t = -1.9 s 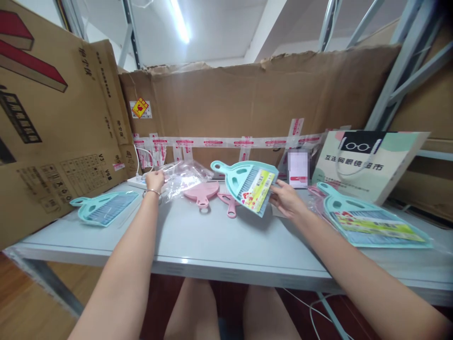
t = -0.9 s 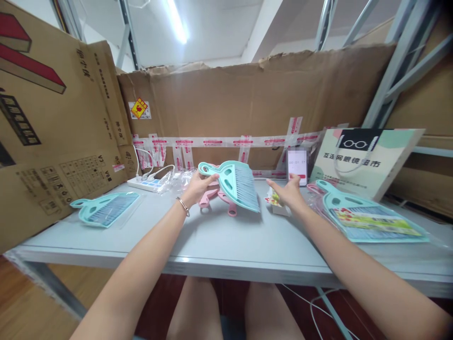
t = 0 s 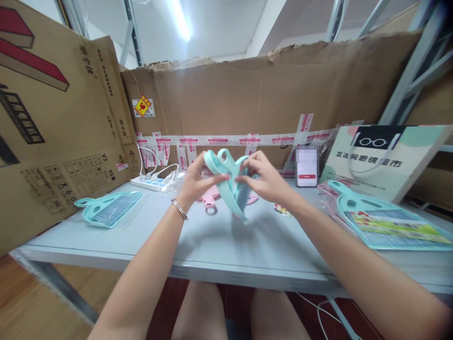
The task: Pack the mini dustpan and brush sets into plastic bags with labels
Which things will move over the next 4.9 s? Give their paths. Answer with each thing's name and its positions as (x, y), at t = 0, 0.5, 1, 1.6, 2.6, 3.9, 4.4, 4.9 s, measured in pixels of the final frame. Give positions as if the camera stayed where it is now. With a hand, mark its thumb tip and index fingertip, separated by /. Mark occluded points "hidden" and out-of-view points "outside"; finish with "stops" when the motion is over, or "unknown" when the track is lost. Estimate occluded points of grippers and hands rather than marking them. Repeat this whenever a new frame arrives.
teal dustpan: (228, 189) (217, 183) (213, 187) (211, 187) (218, 188) (210, 189) stops
teal brush: (238, 181) (239, 181) (256, 171) (240, 181) (246, 193) stops
teal dustpan: (382, 221) (382, 221) (382, 221) (382, 221) hidden (231, 176) (234, 175) (282, 164)
teal brush: (372, 214) (372, 214) (372, 214) (372, 214) hidden (232, 175) (235, 174) (286, 162)
colorful paper label: (393, 228) (393, 228) (393, 228) (393, 228) hidden (236, 176) (243, 176) (288, 185)
clear plastic bag: (391, 226) (391, 226) (391, 226) (391, 226) hidden (238, 180) (233, 173) (180, 170)
left hand: (226, 174)/(219, 164) (204, 184)/(207, 185) (196, 199)/(204, 197) (198, 198)/(204, 195) (214, 182)/(218, 184) (219, 172)/(216, 175) (213, 166)/(220, 172) (169, 169)/(156, 167)
right hand: (238, 176)/(241, 174) (249, 188)/(245, 192) (255, 174)/(253, 173) (238, 190)/(243, 194) unknown

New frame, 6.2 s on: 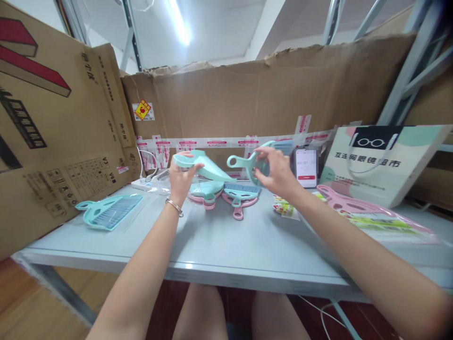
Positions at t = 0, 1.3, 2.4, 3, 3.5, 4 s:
teal dustpan: (202, 165) (212, 186) hidden (207, 190) (207, 190) hidden
teal brush: (262, 162) (246, 191) stops
pink dustpan: (368, 216) (375, 181) (230, 180) (309, 155) (236, 180) (243, 188)
pink brush with white bristles: (360, 211) (372, 176) (230, 178) (307, 154) (238, 178) (249, 187)
colorful paper label: (379, 224) (377, 186) (241, 177) (302, 199) stops
clear plastic bag: (382, 223) (379, 194) (209, 180) (161, 190) stops
left hand: (204, 164)/(195, 161) (209, 173)/(211, 172) unknown
right hand: (256, 172)/(251, 156) (402, 172)/(412, 177) (248, 179)/(259, 176) (317, 162)/(321, 152) (252, 176)/(260, 167) (240, 183)/(242, 177)

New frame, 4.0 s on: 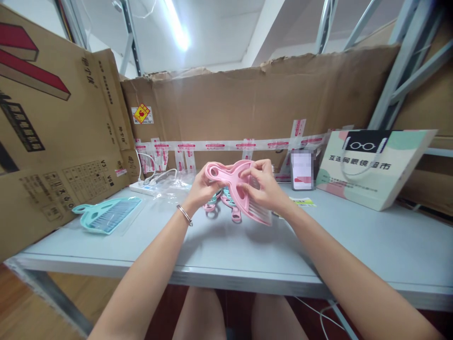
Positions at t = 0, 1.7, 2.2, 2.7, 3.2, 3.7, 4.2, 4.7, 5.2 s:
pink dustpan: (242, 190) (212, 206) (212, 205) (219, 208) (211, 211) (227, 207) (229, 209) (232, 210) (235, 205)
pink brush with white bristles: (248, 189) (266, 186) (274, 193) (301, 162) (235, 214) (226, 202) (229, 206) (231, 205) (235, 201)
left hand: (231, 183)/(226, 170) (203, 169)/(209, 165) (203, 170)/(209, 167) (209, 172)/(214, 169) (220, 176)/(225, 175) (229, 182)/(231, 170) (227, 183)/(228, 173) (228, 182)/(229, 173) (229, 190)/(227, 194)
right hand: (239, 185)/(241, 179) (277, 171)/(277, 174) (315, 168)/(284, 174) (311, 159)/(318, 162) (233, 180)/(237, 175) (225, 171)/(234, 165) (228, 181)/(226, 181) (227, 181)/(227, 183) (285, 180)/(288, 183)

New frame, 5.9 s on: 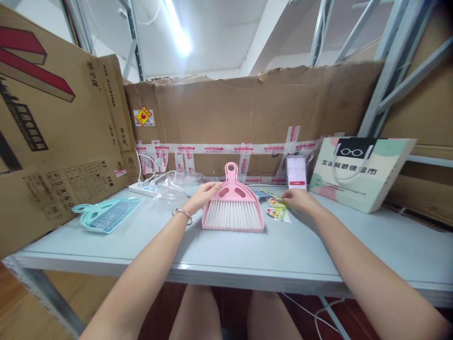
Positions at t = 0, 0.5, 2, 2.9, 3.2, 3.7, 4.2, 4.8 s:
pink dustpan: (233, 204) (231, 197) (237, 199) (231, 189) (230, 181) (234, 182) (244, 187) (239, 195)
pink brush with white bristles: (233, 200) (230, 192) (236, 195) (227, 186) (227, 178) (231, 177) (241, 181) (237, 189)
colorful paper label: (279, 197) hidden (243, 184) (234, 184) (233, 184) (237, 185) (250, 189) (251, 195)
left hand: (223, 184)/(224, 190) (223, 185)/(224, 187) (235, 189)/(236, 187) (225, 182)/(227, 181) (229, 183)/(228, 176) (231, 188)/(228, 175) (225, 179)/(221, 172) (191, 184)/(191, 184)
right hand: (284, 201)/(282, 201) (280, 171)/(286, 175) (257, 192)/(257, 188) (234, 206)/(231, 194) (224, 218)/(224, 192) (246, 193)/(256, 181) (248, 191)/(249, 186) (243, 195)/(244, 190)

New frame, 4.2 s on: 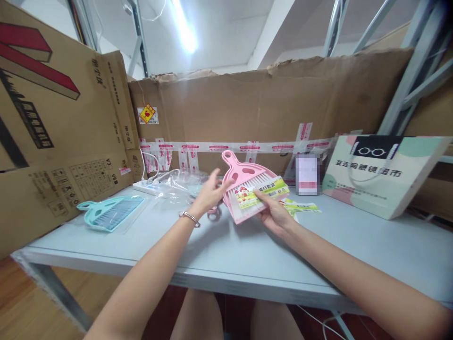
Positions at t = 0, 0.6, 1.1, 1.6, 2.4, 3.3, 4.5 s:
pink dustpan: (250, 188) (246, 196) (245, 198) (252, 190) (248, 188) (242, 191) (239, 172)
pink brush with white bristles: (247, 181) (243, 190) (243, 190) (249, 182) (246, 181) (241, 188) (239, 166)
colorful paper label: (260, 194) (256, 198) (253, 199) (259, 197) (252, 197) (244, 191) (242, 181)
clear plastic bag: (177, 190) (178, 185) (228, 177) (247, 177) (245, 178) (242, 190) (240, 174)
left hand: (229, 179)/(226, 171) (194, 183)/(195, 183) (226, 184)/(229, 187) (242, 197)/(244, 198) (239, 196)/(236, 183) (227, 196)/(226, 192) (225, 180)/(223, 169)

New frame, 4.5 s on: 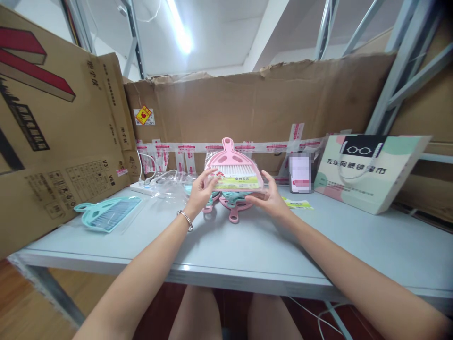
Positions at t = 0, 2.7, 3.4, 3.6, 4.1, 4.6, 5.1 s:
teal dustpan: (190, 189) (194, 189) (230, 193) (208, 172) (207, 171) (210, 172) (218, 177)
teal brush: (234, 197) (234, 197) (241, 196) (242, 196) (252, 186) (270, 194) (257, 208)
pink dustpan: (233, 172) (362, 227) stops
pink brush with white bristles: (232, 166) (355, 221) stops
colorful paper label: (236, 180) (371, 233) stops
clear plastic bag: (233, 174) (377, 237) stops
left hand: (220, 180)/(218, 169) (150, 160)/(155, 166) (216, 185)/(215, 180) (198, 172)/(196, 169) (193, 171)/(191, 167) (196, 173)/(195, 168) (206, 176)/(206, 172)
right hand: (250, 196)/(260, 171) (255, 167)/(257, 164) (246, 179)/(240, 178) (237, 201)/(230, 190) (257, 174)/(254, 172) (304, 150)/(302, 161) (261, 168)/(260, 164)

